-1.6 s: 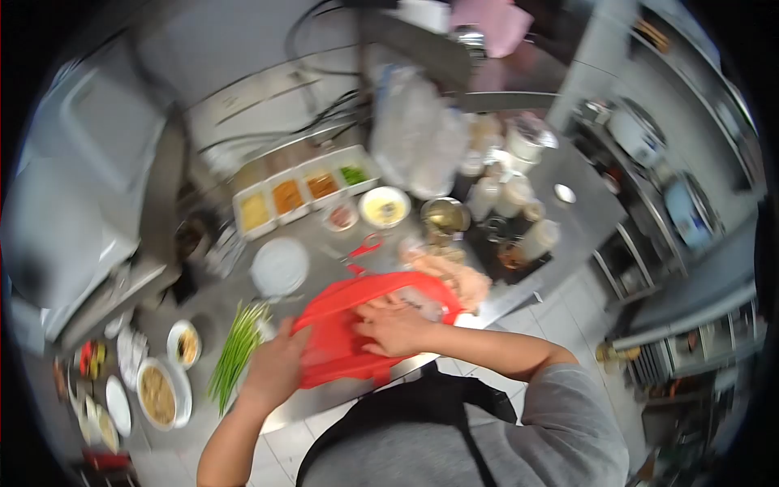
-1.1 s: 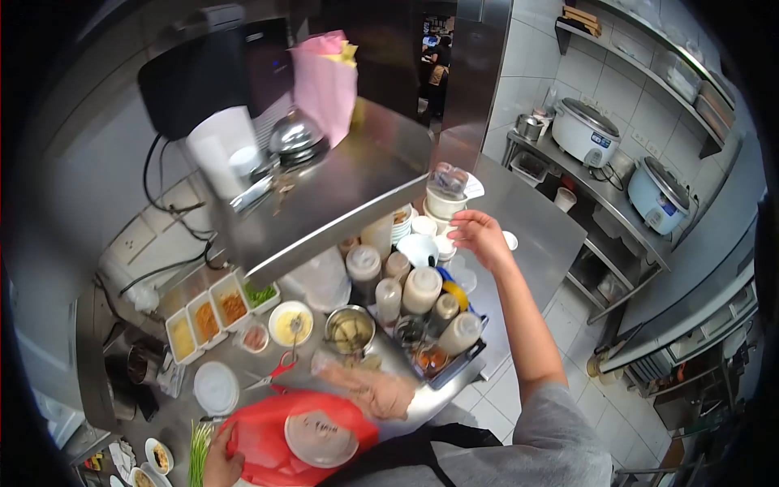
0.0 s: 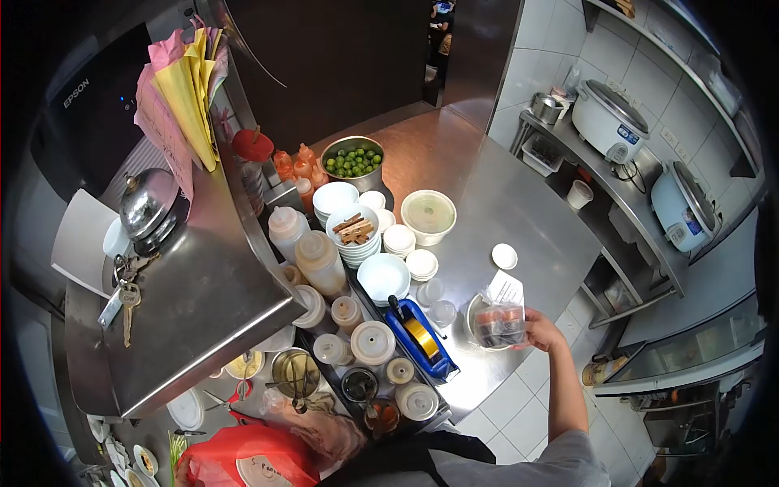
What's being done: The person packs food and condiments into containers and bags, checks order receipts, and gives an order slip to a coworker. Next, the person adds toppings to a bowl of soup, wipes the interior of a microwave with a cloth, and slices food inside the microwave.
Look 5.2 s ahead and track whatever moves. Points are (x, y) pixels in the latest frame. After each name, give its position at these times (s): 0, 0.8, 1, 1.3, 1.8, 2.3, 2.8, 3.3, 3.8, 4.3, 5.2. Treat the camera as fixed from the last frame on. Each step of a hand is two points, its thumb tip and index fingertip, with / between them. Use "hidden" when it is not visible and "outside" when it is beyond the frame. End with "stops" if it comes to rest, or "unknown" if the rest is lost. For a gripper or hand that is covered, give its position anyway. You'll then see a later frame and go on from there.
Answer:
red plastic bag: (247, 459) outside outside outside (267, 460) (247, 482) outside outside outside outside outside
white takeout tub of broth: (428, 215) (457, 203) (512, 207) (358, 457) outside outside outside stops
white lidded takeout tub: (489, 324) (483, 339) stops
clear bag of sauce cups: (499, 324) (490, 332) (490, 332) (490, 332) (490, 332) (490, 332) (490, 332) (490, 332) (491, 330) (488, 329) (212, 445)
white takeout receipt: (504, 290) (489, 303) stops
left hand: (196, 485)/(189, 458) outside outside outside/(183, 483) outside/(219, 483) outside/(193, 483) outside outside/(128, 483) outside outside (180, 458)/(193, 449)
right hand: (519, 322)/(513, 311) (480, 205)/(478, 196) (533, 200)/(530, 190) (352, 431)/(342, 405) (219, 484)/(211, 475) outside outside/(220, 480) outside/(256, 482) (481, 321)/(509, 288) (497, 333)/(506, 314) (228, 456)/(217, 452)

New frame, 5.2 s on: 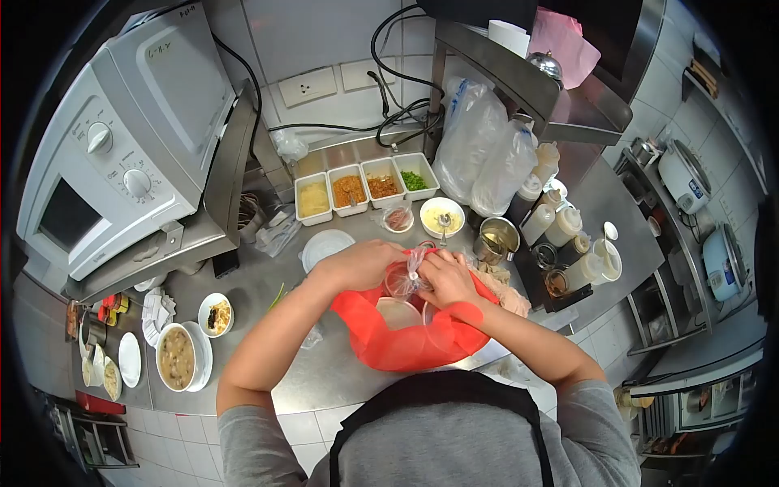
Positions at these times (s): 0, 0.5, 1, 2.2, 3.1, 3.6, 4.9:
red plastic bag: (411, 323) (416, 307) (425, 308) (428, 302) (405, 310) (425, 298) (414, 320)
white lidded takeout tub: (605, 262) (605, 262) (605, 262) (605, 262) (498, 261) (396, 323) (353, 337)
white takeout receipt: (604, 251) (604, 251) (604, 251) (604, 251) (573, 233) (401, 319) hidden
left hand: (380, 269)/(410, 259) (390, 255)/(418, 246) (394, 254)/(419, 242) (344, 323)/(331, 302) (351, 295)/(370, 294) (368, 322)/(380, 300) (394, 361)/(382, 333)
right hand: (424, 289)/(424, 276) (428, 272)/(426, 264) (429, 269)/(427, 267) (628, 236)/(630, 237) (550, 247)/(548, 242) (410, 289)/(413, 288) (587, 52)/(577, 42)

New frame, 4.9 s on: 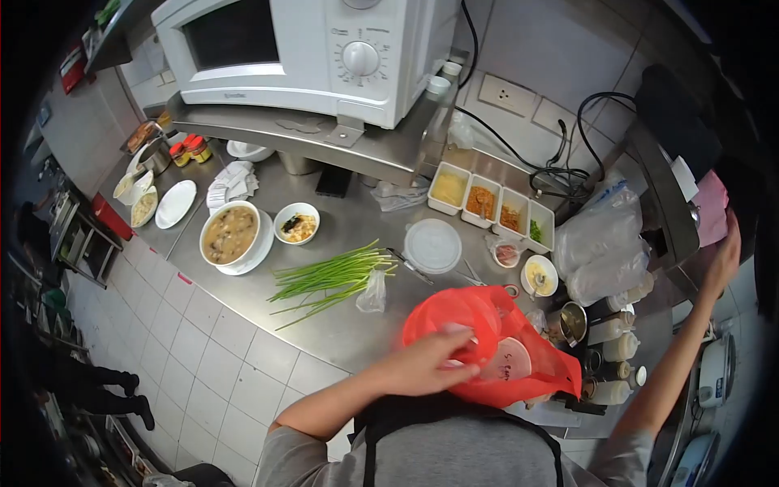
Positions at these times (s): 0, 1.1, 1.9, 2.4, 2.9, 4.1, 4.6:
red plastic bag: (487, 347) (712, 386) (670, 322) (685, 303) stops
small empty clear plastic bag: (372, 292) hidden (376, 289) (355, 409) (594, 411) (529, 436) hidden
small clear bag with condiment cup: (534, 322) (534, 322) (534, 322) (534, 322) (534, 322) (533, 325) (626, 363)
left hand: (475, 372)/(474, 343) (724, 384)/(727, 354) (383, 315)/(382, 308) (356, 421)/(364, 414) (568, 428)/(590, 412) (531, 347)/(542, 328) (633, 388)/(662, 340)

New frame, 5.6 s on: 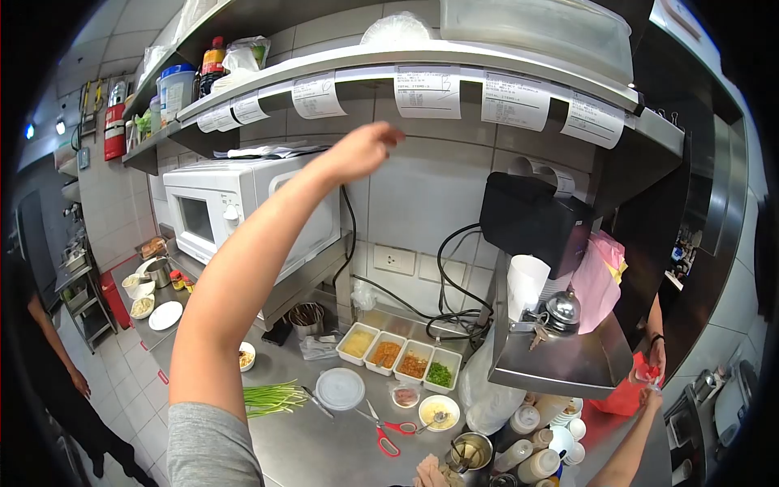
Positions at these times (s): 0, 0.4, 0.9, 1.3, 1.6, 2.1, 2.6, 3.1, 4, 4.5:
printed order slip: (427, 93) (427, 93) (427, 93) (447, 155) (354, 383) hidden hidden hidden hidden hidden
printed order slip: hidden hidden hidden hidden hidden hidden hidden hidden (325, 318) (301, 73)
curled order slip copies: hidden hidden hidden hidden hidden hidden hidden hidden (248, 261) (152, 215)
left hand: (376, 153)/(400, 139) (398, 134)/(398, 113) (493, 145)/(478, 139) (413, 168)/(395, 137) (340, 384)/(351, 375) (231, 299)/(225, 293) (203, 306)/(192, 295) (188, 322)/(197, 314) (241, 243)/(286, 227) (141, 212)/(171, 179)
right hand: (649, 385)/(649, 386) (650, 384)/(652, 384) (687, 327)/(692, 319) (661, 311)/(660, 309) (617, 311)/(613, 314) (528, 302)/(530, 302) (542, 210)/(535, 205) (577, 172)/(584, 163) (334, 309)/(311, 299) (332, 106)/(296, 78)

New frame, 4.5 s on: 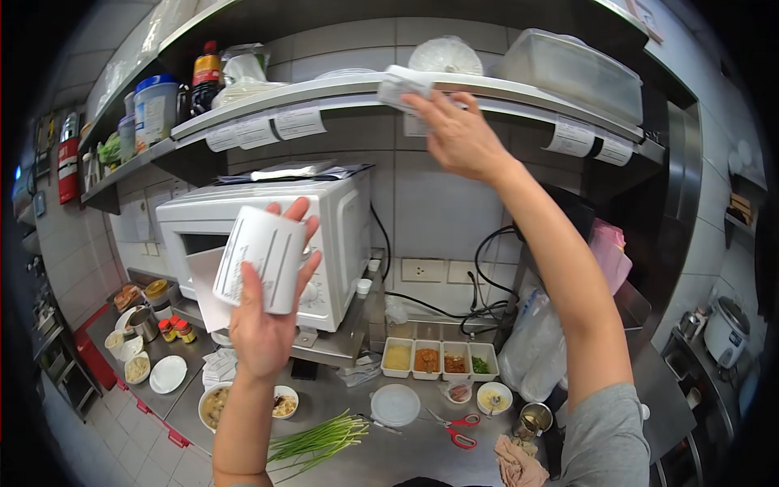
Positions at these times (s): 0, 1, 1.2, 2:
printed order slip: (420, 122) (397, 123) (398, 115) (398, 115)
printed order slip: (405, 90) (518, 128) stops
curled order slip copies: (256, 262) (301, 309) (321, 298) (436, 279)
left hand: (241, 259)/(273, 206) (310, 318)/(335, 285) (329, 306)/(348, 282) (404, 301)/(417, 273)
right hand: (440, 131)/(412, 97) (411, 115)/(407, 104) (412, 171)/(408, 155) (464, 299)/(456, 263)

